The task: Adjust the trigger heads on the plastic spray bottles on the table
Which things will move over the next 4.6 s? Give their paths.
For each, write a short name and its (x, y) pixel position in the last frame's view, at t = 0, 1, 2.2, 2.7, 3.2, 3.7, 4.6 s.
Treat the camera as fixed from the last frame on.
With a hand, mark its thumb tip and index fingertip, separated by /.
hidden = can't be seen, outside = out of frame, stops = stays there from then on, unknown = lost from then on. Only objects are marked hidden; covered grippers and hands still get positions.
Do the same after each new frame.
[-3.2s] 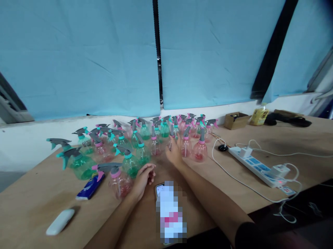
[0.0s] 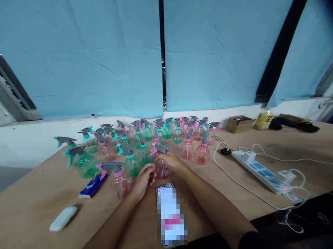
pink spray bottle with grey trigger head: (164, 165) (171, 147) (175, 144) stops
pink spray bottle with grey trigger head: (188, 147) (188, 147) (188, 146) (183, 152) (171, 164) (173, 166) (172, 167)
right hand: (158, 156)/(155, 156) (167, 151)/(174, 139) (183, 146)/(195, 135) (180, 146)/(194, 135) (168, 156)/(164, 144) (167, 158)/(164, 156) (167, 158)/(163, 157)

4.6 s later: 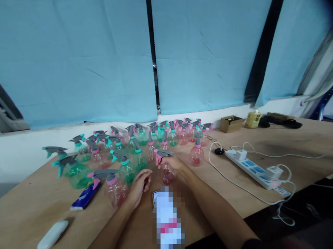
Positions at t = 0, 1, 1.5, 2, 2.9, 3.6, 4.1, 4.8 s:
pink spray bottle with grey trigger head: (167, 171) (167, 171) (176, 152) (178, 149) stops
pink spray bottle with grey trigger head: (196, 154) (196, 154) (196, 154) (196, 154) (195, 151) (167, 167) (166, 169) (165, 169)
right hand: (162, 162)/(158, 162) (162, 162)/(158, 162) (173, 149)/(179, 139) (177, 149)/(181, 140) (193, 142)/(201, 133) (162, 156)/(162, 149) (159, 162)/(160, 163) (159, 162)/(158, 161)

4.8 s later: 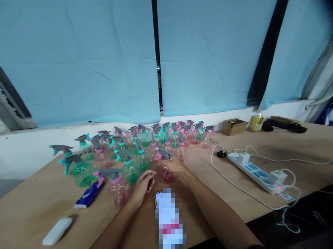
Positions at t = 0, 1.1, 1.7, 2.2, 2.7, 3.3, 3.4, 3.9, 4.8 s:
pink spray bottle with grey trigger head: (168, 170) (168, 171) (175, 160) (194, 154) (198, 151) (197, 156) stops
pink spray bottle with grey trigger head: (120, 190) (120, 190) (120, 190) (120, 190) (120, 190) (120, 190) (120, 190) (118, 186) (161, 168)
right hand: (162, 163)/(160, 162) (162, 163)/(161, 162) (172, 153)/(174, 146) (192, 146)/(195, 142) (195, 146)/(201, 141) (157, 161)/(153, 160) (142, 169)/(138, 165) (113, 177)/(117, 174) (156, 158)/(151, 154)

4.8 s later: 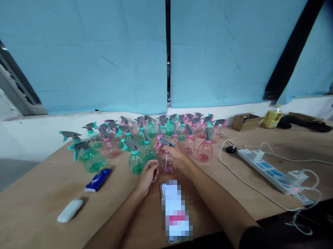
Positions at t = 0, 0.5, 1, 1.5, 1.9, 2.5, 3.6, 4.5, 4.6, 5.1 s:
pink spray bottle with grey trigger head: (167, 159) (168, 160) (168, 161) (168, 161) (168, 161) (168, 162) (152, 154) (122, 179) stops
left hand: (158, 163)/(158, 164) (159, 164)/(159, 164) (159, 164)/(159, 164) (159, 164)/(159, 163) (160, 164)/(159, 163) (159, 164)/(160, 164) (159, 165)/(160, 167) (158, 164)/(159, 168) (157, 166)/(157, 171) (158, 168)/(160, 173)
right hand: (163, 149)/(157, 145) (164, 153)/(161, 152) (164, 153)/(160, 152) (164, 153)/(160, 152) (164, 153)/(161, 153) (165, 153)/(160, 153) (158, 134)/(157, 129) (120, 166)/(120, 155) (129, 156)/(130, 148) (134, 155)/(135, 149)

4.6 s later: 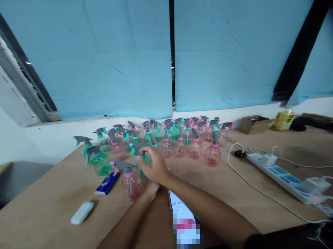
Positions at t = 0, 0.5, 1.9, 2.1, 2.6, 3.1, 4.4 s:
green spray bottle with grey trigger head: (143, 163) (144, 165) (173, 159) (174, 160) (175, 162) stops
left hand: (164, 169)/(165, 175) (166, 172)/(167, 177) (172, 171)/(170, 179) stops
right hand: (139, 159)/(139, 151) (142, 158)/(143, 152) (166, 150)/(163, 147) (168, 152)/(162, 150) (169, 154)/(163, 151) (171, 154)/(165, 155) (170, 154)/(166, 154)

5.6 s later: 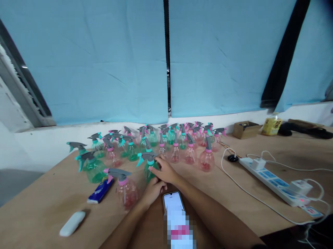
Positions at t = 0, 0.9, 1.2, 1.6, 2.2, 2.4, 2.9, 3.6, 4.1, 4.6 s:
green spray bottle with grey trigger head: (152, 170) (143, 173) stops
green spray bottle with grey trigger head: (149, 150) (149, 150) (154, 158) (168, 162) (173, 167) stops
left hand: (165, 183)/(166, 185) (163, 182)/(160, 177) (163, 181)/(160, 177) (168, 181)/(164, 183) stops
right hand: (151, 168)/(151, 162) (151, 156)/(145, 154) (152, 153)/(147, 152) (163, 154)/(164, 150) (163, 159)/(158, 154) (164, 160)/(157, 154) stops

